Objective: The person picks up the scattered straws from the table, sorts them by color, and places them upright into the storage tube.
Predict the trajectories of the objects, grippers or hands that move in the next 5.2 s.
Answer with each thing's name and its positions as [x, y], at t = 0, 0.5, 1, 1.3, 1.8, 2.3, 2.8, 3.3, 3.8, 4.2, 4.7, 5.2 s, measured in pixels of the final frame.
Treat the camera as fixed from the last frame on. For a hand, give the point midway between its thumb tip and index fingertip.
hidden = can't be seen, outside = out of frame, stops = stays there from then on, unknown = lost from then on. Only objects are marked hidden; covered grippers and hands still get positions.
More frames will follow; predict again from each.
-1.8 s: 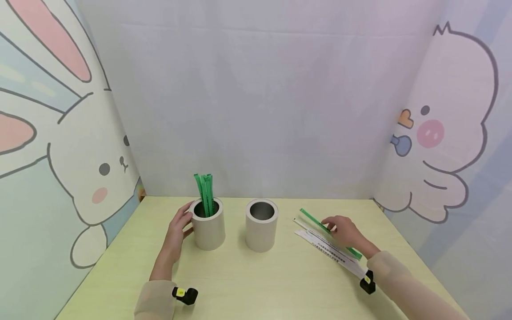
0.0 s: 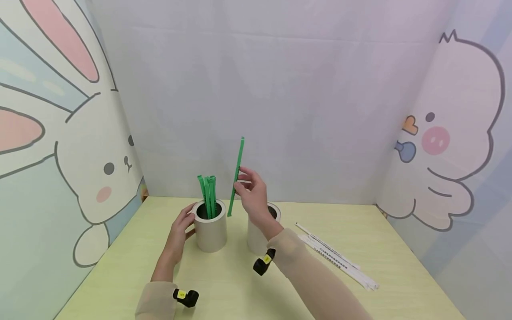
green wrapped straw: [236, 177] [217, 177] [211, 198] hidden hidden hidden hidden hidden hidden hidden hidden hidden
left hand: [191, 209] [191, 209] [191, 209] [191, 209] [186, 203] [196, 192] [234, 200] [248, 209] [250, 214] stops
right hand: [236, 175] [215, 176] [213, 186] [221, 182] [271, 184] [309, 196] [326, 212] [328, 225] [327, 231] [327, 237] [326, 243] [324, 244]

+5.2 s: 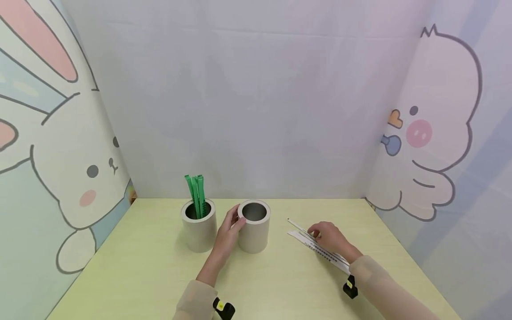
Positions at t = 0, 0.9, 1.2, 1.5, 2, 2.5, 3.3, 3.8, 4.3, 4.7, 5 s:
white wrapped straw: [317, 240] [302, 219] [289, 203] [277, 184] [257, 171] [253, 188] [244, 206] stops
right hand: [315, 239] [304, 219] [290, 205] [278, 185] [257, 171] [253, 189] [283, 202] [318, 236] [326, 250] stops

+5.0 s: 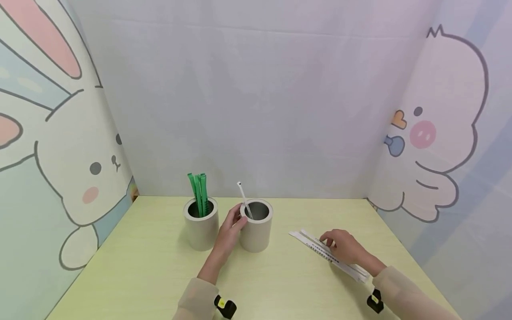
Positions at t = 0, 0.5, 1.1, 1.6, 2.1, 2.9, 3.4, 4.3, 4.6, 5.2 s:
white wrapped straw: [331, 252] [320, 233] [284, 195] [264, 172] [260, 185] [250, 206] stops
right hand: [327, 248] [316, 226] [283, 187] [264, 164] [259, 179] [281, 197] [311, 224] [321, 251] stops

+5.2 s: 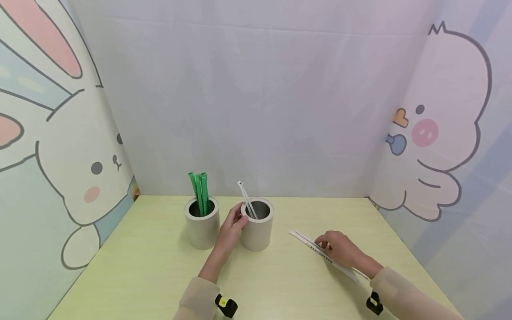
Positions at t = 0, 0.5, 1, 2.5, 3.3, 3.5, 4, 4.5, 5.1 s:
white wrapped straw: [330, 254] [326, 241] [287, 199] [254, 197] stops
white wrapped straw: [323, 255] [323, 255] [323, 255] [323, 255] [323, 255] [323, 255] [324, 255] [325, 257] [312, 238]
right hand: [322, 250] [317, 232] [286, 193] [265, 183] [308, 224] [312, 237] [317, 254] [319, 254] [306, 229]

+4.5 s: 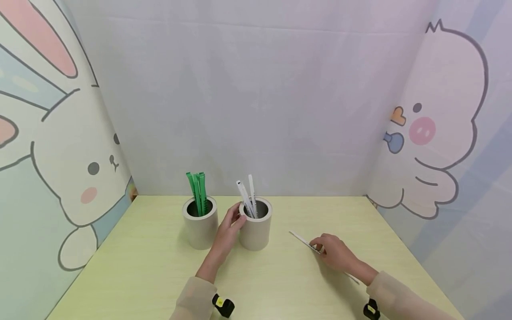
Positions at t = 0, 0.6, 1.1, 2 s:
white wrapped straw: [323, 256] [310, 237] [282, 198] [259, 163]
right hand: [318, 253] [304, 228] [281, 194] [259, 159]

